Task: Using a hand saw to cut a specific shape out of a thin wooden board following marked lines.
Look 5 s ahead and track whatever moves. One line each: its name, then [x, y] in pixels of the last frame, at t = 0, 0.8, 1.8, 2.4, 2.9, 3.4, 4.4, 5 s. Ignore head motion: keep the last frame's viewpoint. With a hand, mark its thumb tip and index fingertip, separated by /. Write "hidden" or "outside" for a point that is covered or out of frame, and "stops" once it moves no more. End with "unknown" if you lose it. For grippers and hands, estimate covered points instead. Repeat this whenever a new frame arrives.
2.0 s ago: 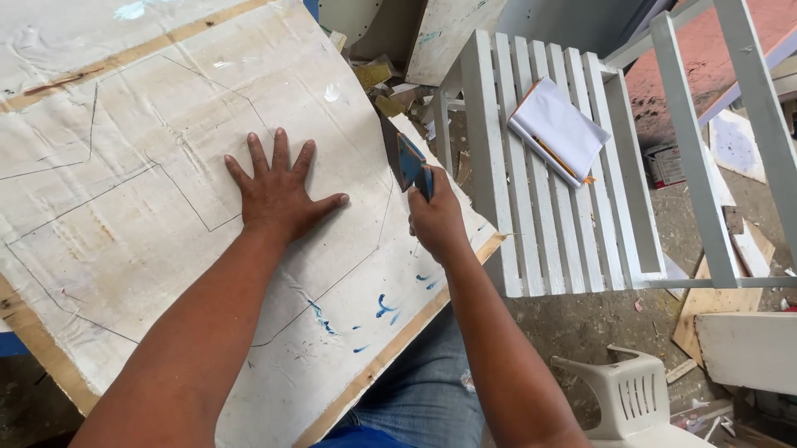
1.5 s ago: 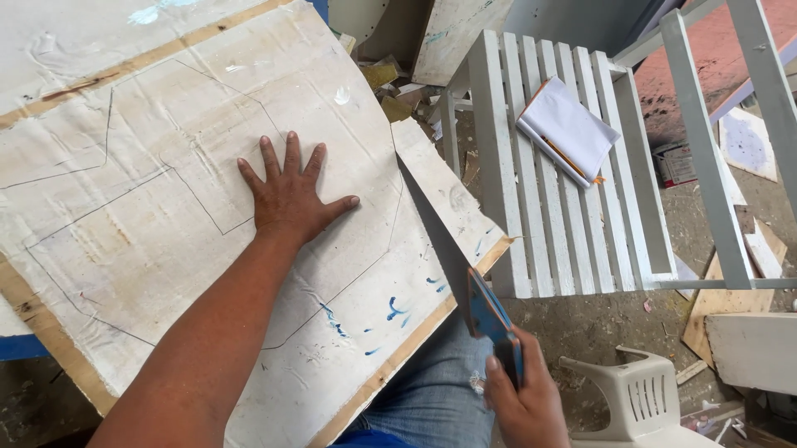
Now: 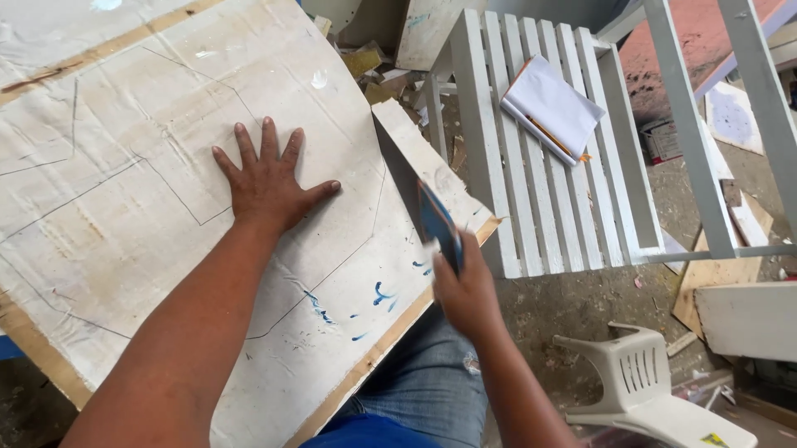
hand saw with blue handle: [427, 209] [426, 193] [446, 258] [394, 147] [383, 145] [484, 257] [416, 176] [465, 241]
left hand: [343, 181]/[298, 133] [343, 183]/[298, 134] [342, 181]/[297, 132] [341, 181]/[298, 133] [354, 178]/[310, 123] stops
right hand: [438, 259]/[440, 243] [437, 234]/[436, 220] [463, 323]/[462, 299] [402, 182]/[409, 163] [392, 182]/[391, 135] [531, 322]/[529, 259] [433, 206]/[431, 160] [499, 294]/[498, 243]

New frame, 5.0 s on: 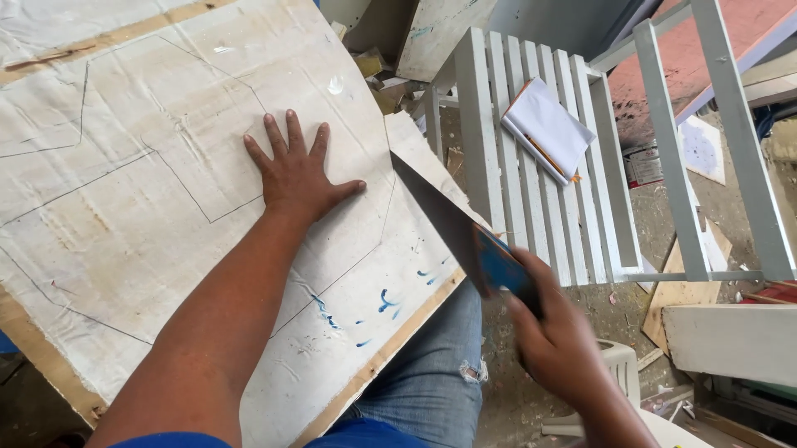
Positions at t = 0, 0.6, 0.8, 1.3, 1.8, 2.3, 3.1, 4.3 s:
hand saw with blue handle: [479, 251] [403, 160] [407, 162] [491, 271] [411, 159] [468, 230] [414, 162] [444, 206]
right hand: [512, 304]/[511, 255] [414, 184]/[416, 145] [417, 187]/[421, 147] [527, 329]/[525, 276] [420, 181]/[420, 141] [498, 274]/[492, 224] [429, 180]/[429, 147] [467, 239]/[470, 197]

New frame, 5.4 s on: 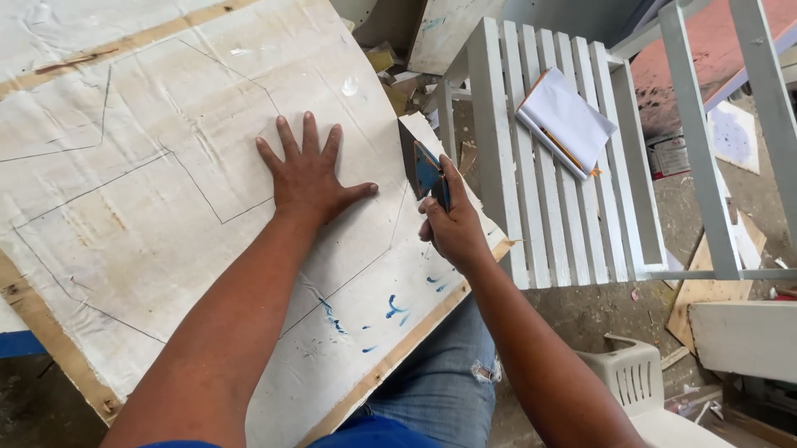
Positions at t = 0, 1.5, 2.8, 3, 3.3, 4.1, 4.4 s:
hand saw with blue handle: [422, 168] [427, 171] [462, 235] [495, 274] [420, 172] [496, 263] [456, 201]
right hand: [431, 201]/[443, 161] [443, 207]/[454, 169] [495, 286]/[490, 241] [553, 346]/[547, 290] [443, 194]/[440, 165] [565, 334]/[556, 271] [497, 235]/[490, 191]

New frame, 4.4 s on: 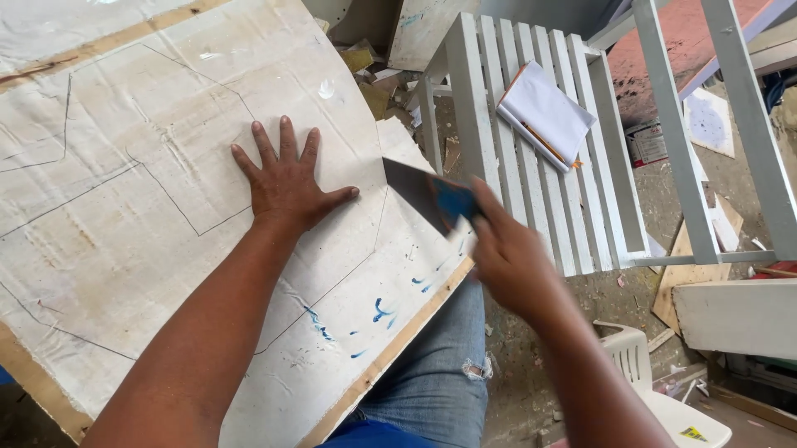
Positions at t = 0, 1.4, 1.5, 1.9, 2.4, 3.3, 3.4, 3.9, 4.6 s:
hand saw with blue handle: [440, 199] [406, 172] [401, 172] [409, 184] [432, 208] [442, 204] [444, 211] [413, 182] [504, 160]
right hand: [481, 232]/[473, 187] [427, 193]/[424, 156] [417, 195]/[415, 155] [423, 233]/[436, 195] [450, 246]/[454, 199] [475, 255]/[481, 204] [473, 259]/[477, 205] [431, 219]/[436, 176] [502, 235]/[493, 207]

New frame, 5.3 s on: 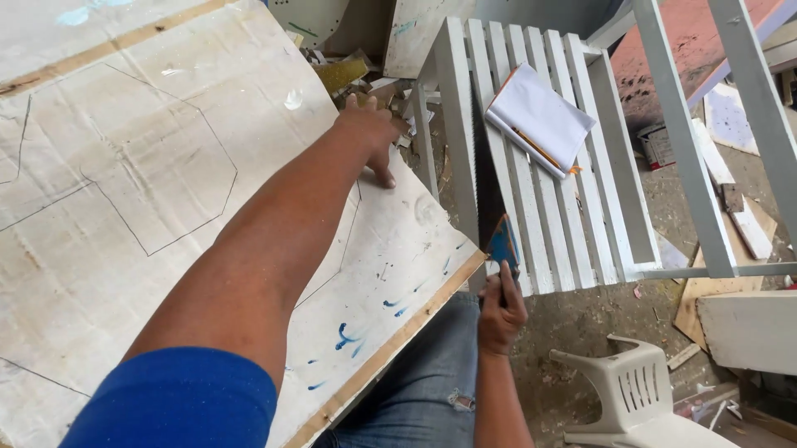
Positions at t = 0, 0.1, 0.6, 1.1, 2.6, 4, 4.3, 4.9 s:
left hand: [392, 186]/[396, 142] [391, 183]/[396, 143] [386, 188]/[391, 149] [382, 161]/[391, 148] [369, 166]/[382, 142] [401, 209]/[392, 182] [402, 191]/[394, 176] [386, 158]/[384, 149]
right hand: [494, 281]/[506, 266] [501, 280]/[501, 266] [423, 279]/[421, 266] [411, 283]/[423, 268] [408, 281]/[420, 266] [405, 281]/[416, 267] [406, 278]/[417, 267] [412, 291]/[423, 265]

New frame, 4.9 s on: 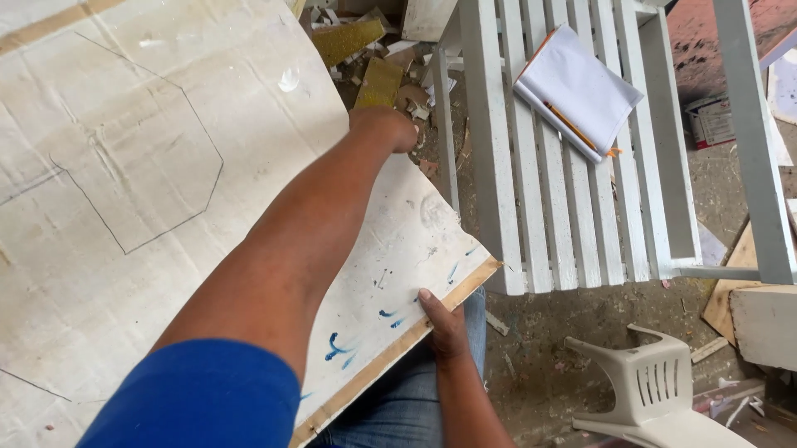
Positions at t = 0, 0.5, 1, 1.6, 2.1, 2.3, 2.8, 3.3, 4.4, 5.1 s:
left hand: [399, 139]/[398, 127] [417, 166]/[402, 137] [458, 160]/[415, 177] [467, 152]/[437, 167] [452, 186]/[412, 195] [460, 161]/[431, 172] [458, 159]/[448, 170] [387, 181]/[394, 152] [403, 165]/[403, 146] [387, 190]/[393, 162]

